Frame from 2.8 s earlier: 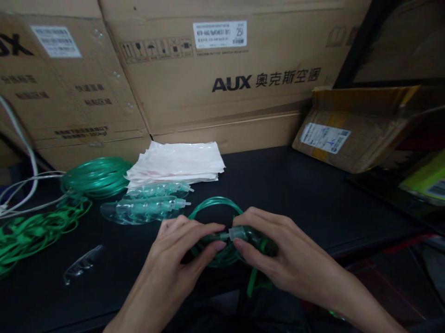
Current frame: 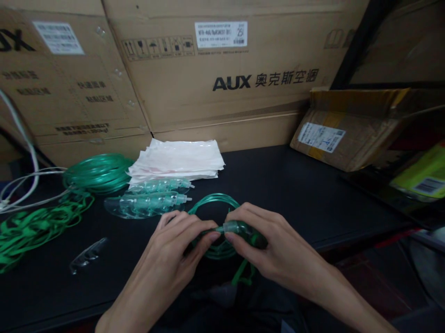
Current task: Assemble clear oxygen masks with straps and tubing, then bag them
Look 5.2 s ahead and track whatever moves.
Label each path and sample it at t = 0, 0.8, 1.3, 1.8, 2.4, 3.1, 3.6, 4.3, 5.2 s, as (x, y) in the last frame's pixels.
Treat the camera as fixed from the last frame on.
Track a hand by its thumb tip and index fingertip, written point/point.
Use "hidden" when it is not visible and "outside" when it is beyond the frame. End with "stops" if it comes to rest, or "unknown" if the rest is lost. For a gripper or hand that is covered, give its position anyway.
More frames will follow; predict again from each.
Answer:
clear oxygen mask with green strap: (243, 232) (229, 220) (232, 210) (232, 200) (232, 198) (244, 190) (246, 188) (270, 225) (273, 241)
small coil of green tubing: (214, 227) (210, 233) (205, 227) (208, 226) (224, 246) (243, 237) (243, 233) (275, 279) (276, 307)
white and clear packaging bag: (181, 157) (181, 157) (181, 157) (181, 157) (181, 157) (181, 157) (180, 155) (200, 172) (205, 179)
left hand: (213, 237)/(218, 231) (227, 270)/(226, 246) (219, 243)/(222, 251) (235, 244)/(237, 231) (200, 220)/(196, 202) (221, 161)/(218, 159) (223, 163)/(219, 155) (212, 194)/(220, 190) (213, 228)/(223, 228)
right hand: (228, 235)/(224, 233) (234, 227)/(219, 210) (231, 218)/(236, 191) (230, 212)/(228, 193) (241, 212)/(234, 191) (259, 198)/(246, 181) (262, 197)/(245, 181) (300, 247)/(263, 211) (304, 270)/(271, 226)

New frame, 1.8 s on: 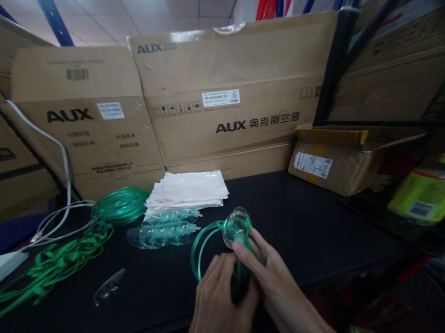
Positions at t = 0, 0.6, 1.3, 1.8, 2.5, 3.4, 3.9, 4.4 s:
clear oxygen mask with green strap: (237, 228) (237, 226) (248, 219) (248, 217) (272, 252) (277, 269) (274, 275) (276, 282)
small coil of green tubing: (217, 254) (232, 275) (249, 265) (249, 261) (280, 307) outside outside outside
white and clear packaging bag: (191, 186) (191, 186) (191, 186) (190, 185) (209, 203) (213, 208) (212, 211) (229, 218)
left hand: (243, 274)/(244, 260) (210, 249)/(206, 230) (226, 192)/(223, 190) (228, 192)/(224, 185) (220, 224)/(226, 220) (222, 257)/(231, 257) (219, 263)/(225, 253) (214, 246)/(218, 253)
right hand: (235, 240)/(234, 222) (244, 240)/(238, 219) (259, 226)/(249, 210) (261, 226)/(248, 210) (296, 272)/(266, 239) (305, 297)/(275, 254) (299, 302)/(269, 256) (301, 311)/(271, 261)

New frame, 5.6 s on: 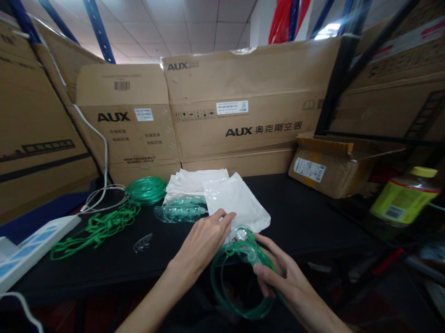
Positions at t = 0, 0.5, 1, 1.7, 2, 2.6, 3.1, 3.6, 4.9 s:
clear oxygen mask with green strap: (245, 246) (246, 234) (246, 234) (249, 220) (252, 214) (254, 214) (253, 206) (257, 205) (281, 182)
small coil of green tubing: (243, 279) (239, 274) (240, 275) (247, 266) (256, 256) (262, 247) (261, 237) (267, 228) (284, 203)
white and clear packaging bag: (236, 203) (234, 198) (238, 198) (237, 193) (248, 190) (255, 202) (259, 197) (264, 206) (284, 199)
left hand: (227, 224)/(235, 217) (229, 221)/(232, 216) (235, 222)/(241, 215) (252, 237)/(256, 232) (257, 242)/(260, 238) (259, 224)/(262, 223) (263, 230)/(266, 230) (262, 231)/(264, 233) (294, 258)/(299, 256)
right hand: (253, 260)/(247, 233) (253, 243)/(258, 224) (251, 241)/(253, 228) (254, 234)/(249, 232) (262, 227)/(263, 239) (269, 236)/(265, 231) (268, 226)/(267, 222) (270, 226)/(268, 218) (282, 219)/(286, 227)

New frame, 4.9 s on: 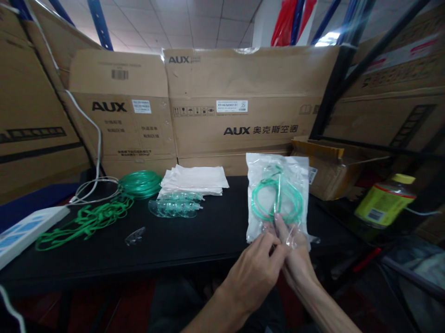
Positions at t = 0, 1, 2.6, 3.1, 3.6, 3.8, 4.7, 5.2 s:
clear oxygen mask with green strap: (276, 180) (278, 196) (271, 178) (273, 181) stops
small coil of green tubing: (277, 201) (280, 205) (275, 186) stops
white and clear packaging bag: (277, 197) (282, 208) (273, 184) (280, 187) stops
clear oxygen mask without strap: hidden hidden hidden (187, 208) (187, 209) (187, 209) (213, 219) (211, 226)
left hand: (283, 253)/(288, 252) (257, 213)/(264, 213) unknown
right hand: (274, 216)/(278, 224) (306, 226)/(290, 221) (271, 182)/(272, 175) (193, 210)/(191, 202) (187, 213)/(187, 205) (186, 212)/(184, 203) (213, 222)/(212, 220) (211, 230)/(209, 225)

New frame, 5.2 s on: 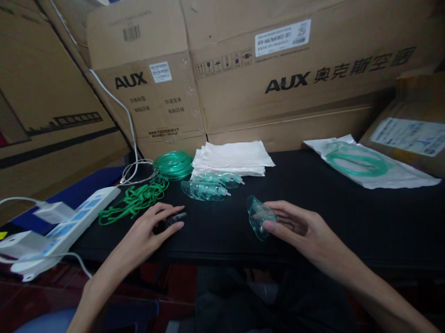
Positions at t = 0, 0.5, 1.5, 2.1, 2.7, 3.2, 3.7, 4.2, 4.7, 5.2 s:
clear oxygen mask without strap: (261, 218) (261, 219) (261, 219) (263, 221) (279, 221) (281, 225) (281, 225) (281, 226) (280, 225) (277, 214)
small metal nose clip: hidden (181, 216) (183, 216) (209, 211) (260, 216) (261, 218) (259, 218) (259, 220) (257, 220) (263, 203)
left hand: (184, 223)/(185, 209) (187, 223)/(188, 212) (184, 227)/(185, 212) (213, 226)/(212, 208) (268, 227)/(268, 209) (266, 230)/(269, 211) (265, 229)/(268, 208) (266, 231)/(270, 210) (258, 219)/(266, 213) (266, 209)/(260, 224)
right hand: (263, 224)/(256, 214) (263, 224)/(253, 213) (262, 224)/(255, 217) (264, 228)/(253, 210) (275, 224)/(265, 219) (273, 224)/(263, 219) (275, 223)/(262, 218) (276, 226)/(260, 216) (273, 231)/(259, 212) (277, 223)/(266, 204)

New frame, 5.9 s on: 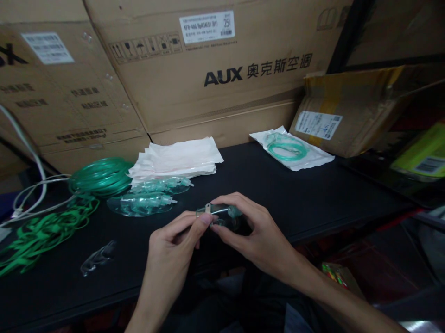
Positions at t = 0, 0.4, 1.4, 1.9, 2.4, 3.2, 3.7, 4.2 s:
left hand: (210, 216)/(201, 245) (208, 216)/(196, 248) (208, 210)/(203, 204) (210, 211)/(211, 203) (212, 212)/(214, 205) (209, 214)/(207, 206) stops
right hand: (213, 228)/(210, 210) (215, 228)/(210, 213) (216, 229)/(213, 204) (220, 218)/(213, 209) (218, 214)/(218, 218) (220, 220)/(215, 224) (219, 222)/(211, 222) (218, 217)/(210, 213)

